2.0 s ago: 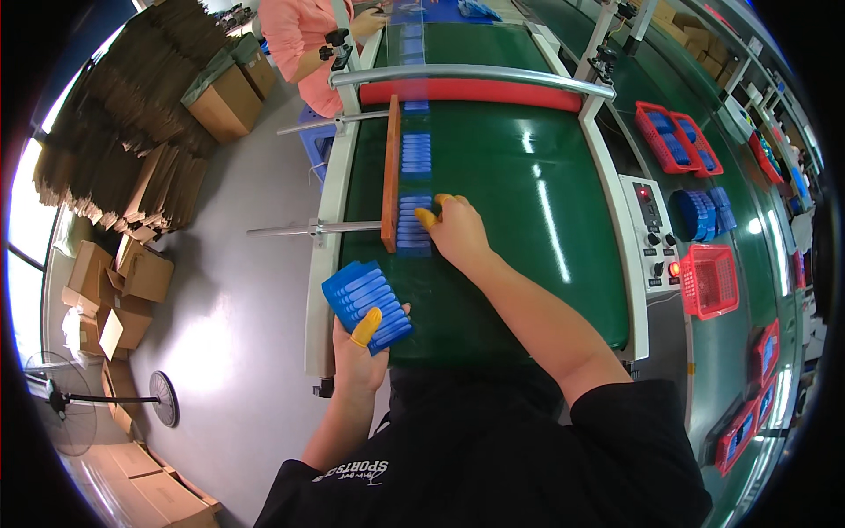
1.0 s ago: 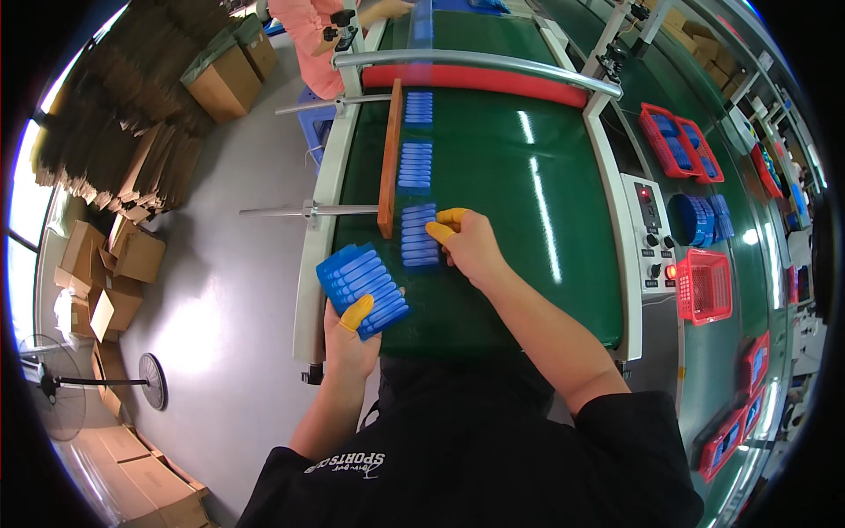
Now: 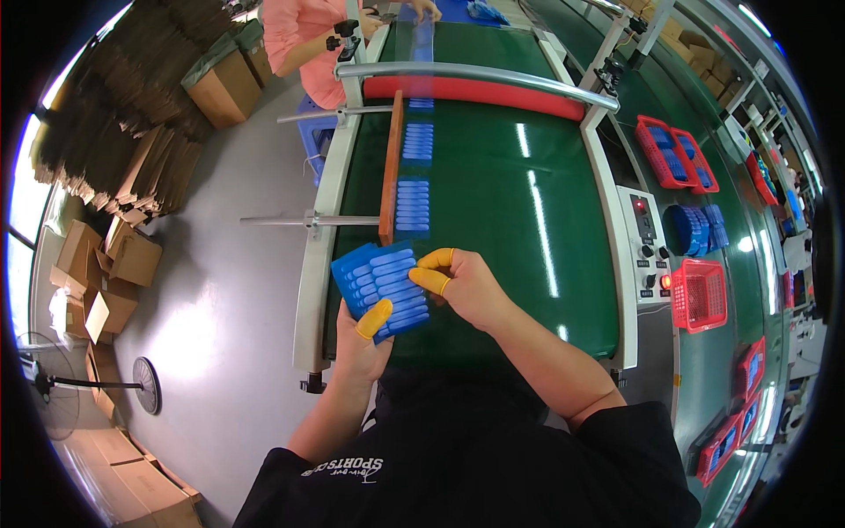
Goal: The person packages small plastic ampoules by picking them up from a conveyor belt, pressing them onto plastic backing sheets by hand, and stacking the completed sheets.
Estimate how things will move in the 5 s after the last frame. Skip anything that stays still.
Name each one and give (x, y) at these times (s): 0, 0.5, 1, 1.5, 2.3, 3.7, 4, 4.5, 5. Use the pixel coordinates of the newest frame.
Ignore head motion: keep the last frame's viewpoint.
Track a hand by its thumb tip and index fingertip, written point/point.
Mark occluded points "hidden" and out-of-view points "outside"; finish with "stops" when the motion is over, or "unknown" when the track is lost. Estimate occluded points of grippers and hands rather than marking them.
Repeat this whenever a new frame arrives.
stack of blue ampoule sheets: (375, 290) (354, 304) (361, 304) (377, 292) (357, 304) (358, 303) (358, 303) (376, 291) (360, 299)
blue ampoule sheet: (397, 284) (419, 255) (416, 231) (423, 120) (423, 120) (423, 120) (423, 120) (423, 120) hidden
blue ampoule sheet: hidden hidden hidden (405, 282) (412, 246) (426, 111) stops
blue ampoule sheet: hidden hidden hidden hidden hidden (410, 255) (413, 241) (428, 128) (428, 128)
blue ampoule sheet: hidden hidden hidden hidden hidden hidden hidden (395, 280) (427, 265)
left hand: (384, 301)/(371, 273) (355, 310)/(352, 285) (358, 321)/(358, 283) (393, 309)/(376, 279) (358, 310)/(361, 285) (352, 309)/(361, 283) (356, 312)/(358, 284) (393, 309)/(383, 275) (367, 306)/(362, 282)
right hand: (411, 275)/(415, 273) (428, 241)/(434, 239) (426, 219)/(437, 212) (419, 278)/(420, 273) (420, 236)/(432, 224) (418, 247)/(430, 234) (424, 233)/(441, 219) (403, 291)/(404, 282) (431, 264)/(444, 246)

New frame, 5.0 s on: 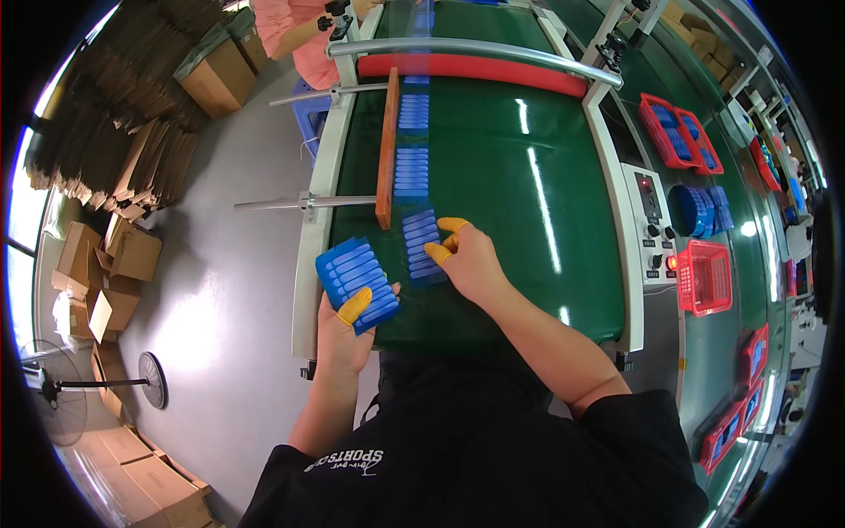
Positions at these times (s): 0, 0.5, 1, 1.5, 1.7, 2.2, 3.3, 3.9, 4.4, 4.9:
stack of blue ampoule sheets: (357, 284) (357, 284) (364, 281) (361, 283) (369, 273) (355, 282) (371, 277) (363, 275) (365, 281) (370, 272)
blue ampoule sheet: (422, 247) (408, 227) (414, 189) (414, 189) (414, 189) (414, 189) (414, 189) (414, 189) (414, 189) hidden
blue ampoule sheet: hidden hidden hidden hidden hidden (415, 221) (413, 135) stops
blue ampoule sheet: hidden hidden hidden hidden hidden hidden (406, 260) (420, 211) (411, 195) (421, 82)
left hand: (364, 290)/(358, 265) (347, 290)/(354, 262) (368, 300)/(360, 261) (363, 298)/(354, 265) (372, 285)/(359, 256) (350, 284)/(355, 261) (387, 288)/(376, 260) (375, 295)/(354, 264) (377, 304)/(356, 269) (393, 291)/(375, 259)
right hand: (430, 245)/(443, 226) (413, 230)/(429, 212) (441, 201)/(451, 191) (434, 183)/(442, 179) (397, 242)/(401, 234) (416, 212)/(426, 198) (418, 254)/(418, 253) (426, 207)/(430, 198) (420, 186)/(440, 182) (426, 262)/(425, 256)

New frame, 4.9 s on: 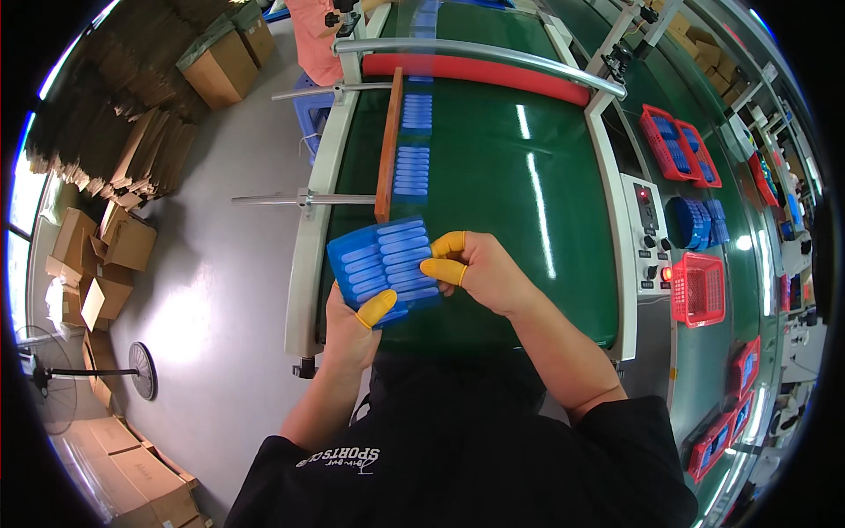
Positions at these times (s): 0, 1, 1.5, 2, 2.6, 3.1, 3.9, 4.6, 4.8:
stack of blue ampoule sheets: (368, 272) (351, 286) (355, 286) (369, 279) (354, 287) (371, 282) (363, 280) (371, 278) (378, 277)
blue ampoule sheet: (407, 260) (414, 197) (422, 84) stops
blue ampoule sheet: hidden hidden hidden (404, 271) (413, 196) (424, 95) stops
blue ampoule sheet: hidden hidden hidden hidden hidden hidden (416, 209) (411, 175) (411, 175)
left hand: (391, 292)/(374, 259) (362, 292)/(359, 273) (362, 292)/(361, 270) (381, 287)/(374, 259) (361, 289)/(360, 271) (371, 294)/(375, 262) (372, 288)/(368, 263) (369, 286)/(375, 257) (387, 286)/(387, 255)
right hand: (425, 264)/(424, 258) (424, 199)/(435, 189) (433, 205)/(433, 192) (399, 260)/(401, 257) (411, 186)/(427, 178) (421, 237)/(422, 228) (420, 198)/(429, 186) (420, 239)/(423, 233) (407, 265)/(410, 260)

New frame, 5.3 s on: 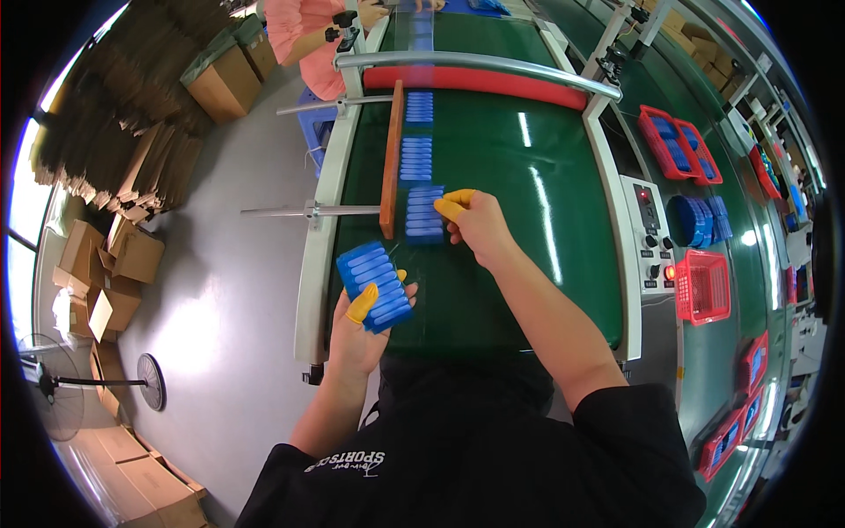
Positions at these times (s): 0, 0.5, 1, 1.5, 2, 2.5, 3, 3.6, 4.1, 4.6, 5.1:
stack of blue ampoule sheets: (375, 285) (373, 289) (384, 285) (367, 285) (353, 287) (346, 286) (349, 283) (340, 280) (344, 281) (348, 282) (365, 278)
blue ampoule sheet: (425, 214) (415, 198) (423, 92) (423, 92) (423, 92) (423, 92) (423, 92) (423, 92) (423, 92) hidden hidden
blue ampoule sheet: hidden hidden hidden (425, 214) (414, 194) (415, 172) (415, 166) (420, 145) (416, 135) (425, 98) (425, 98)
left hand: (370, 286)/(378, 267) (369, 288)/(378, 270) (380, 292)/(386, 266) (375, 290)/(370, 270) (359, 291)/(355, 273) (350, 290)/(349, 274) (352, 287)/(351, 271) (340, 286)/(337, 267) unknown
right hand: (435, 203)/(438, 207) (427, 195)/(436, 190) (441, 215)/(444, 209) (433, 205)/(433, 205) (426, 160)/(441, 159) (419, 171)/(425, 150) (418, 144)/(427, 124) (445, 117)/(451, 98) (412, 165)/(416, 143) (423, 177)/(431, 152) (417, 208)/(419, 213)

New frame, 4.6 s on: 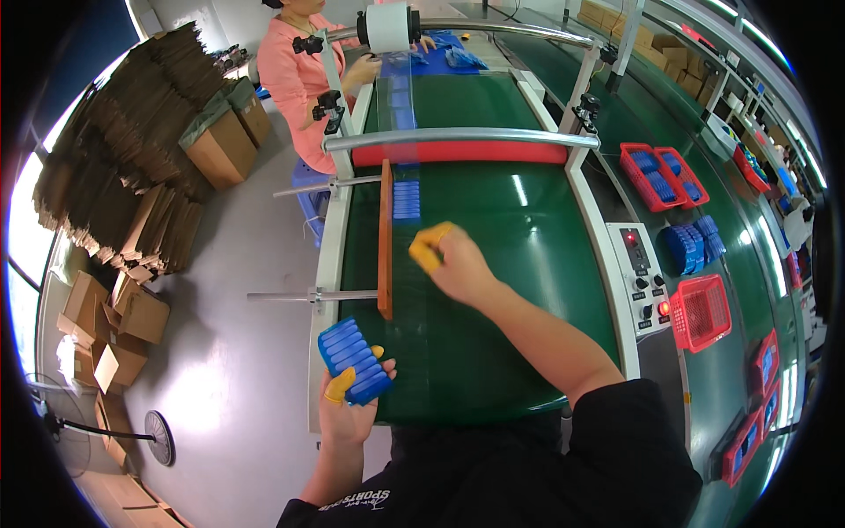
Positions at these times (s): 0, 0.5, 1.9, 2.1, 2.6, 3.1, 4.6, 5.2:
stack of blue ampoule sheets: (354, 362) (370, 356) (362, 357) (363, 359) (366, 364) (383, 352) (386, 350) (375, 362)
blue ampoule sheet: hidden (415, 312) (424, 199) (424, 199) (424, 199) (424, 199) hidden hidden
blue ampoule sheet: hidden hidden (416, 297) (421, 252) (412, 245) (412, 177) stops
blue ampoule sheet: hidden hidden hidden hidden hidden (396, 354) (417, 201) (417, 201)
blue ampoule sheet: hidden hidden hidden hidden hidden hidden (408, 350) (414, 276)
left hand: (348, 366)/(354, 345) (373, 360)/(373, 339) (371, 362)/(365, 344) (368, 361)/(367, 347) (365, 366)/(369, 349) (392, 358)/(389, 335) (392, 356)/(391, 333) (373, 360)/(377, 346)
right hand: (416, 257)/(422, 231) (413, 289)/(415, 292) (416, 282)/(417, 286) (420, 240)/(424, 241) (418, 228)/(437, 227) (410, 340)/(413, 334) (410, 335)/(411, 330) (411, 267)/(426, 255)

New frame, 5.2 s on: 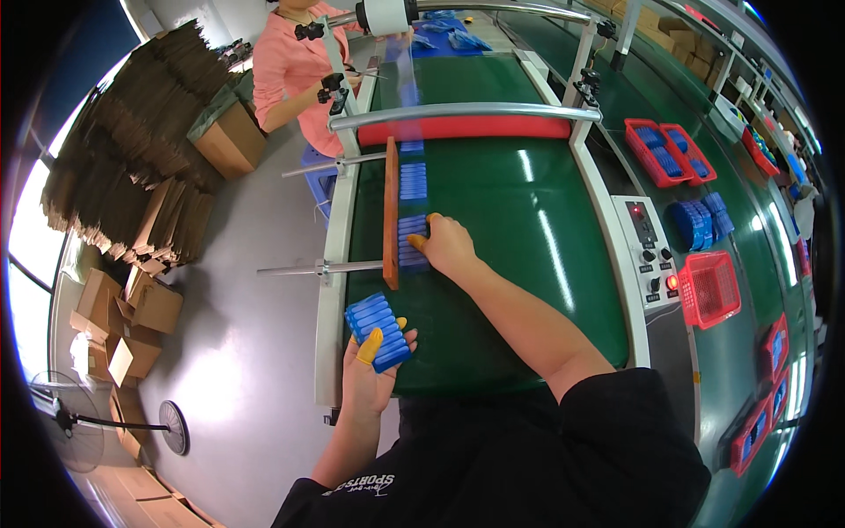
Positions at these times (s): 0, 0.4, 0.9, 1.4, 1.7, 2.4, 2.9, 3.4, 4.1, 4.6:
blue ampoule sheet: (413, 244) (408, 218) (408, 218) (408, 218) (408, 218) (408, 218) (408, 218) hidden hidden hidden
blue ampoule sheet: hidden hidden (422, 266) (416, 251) (406, 227) stops
blue ampoule sheet: hidden hidden hidden hidden hidden (417, 278) (412, 255) (409, 199) stops
blue ampoule sheet: hidden hidden hidden hidden hidden hidden hidden (404, 310) (413, 272) (414, 254)
left hand: (375, 330)/(380, 317) (388, 329)/(391, 306) (371, 326)/(381, 311) (368, 330)/(377, 317) (388, 328)/(393, 310) (367, 329)/(374, 317) (362, 331)/(376, 318) (390, 326)/(399, 307) (366, 330)/(377, 318) (369, 329)/(381, 317)
right hand: (414, 241)/(429, 230) (416, 291)/(420, 285) (432, 250)/(436, 241) (422, 240)/(443, 222) (418, 296)/(422, 290) (423, 264)/(430, 255) (424, 247)/(439, 236) (412, 308)/(414, 306) (417, 263)/(429, 244) (422, 250)/(443, 248)

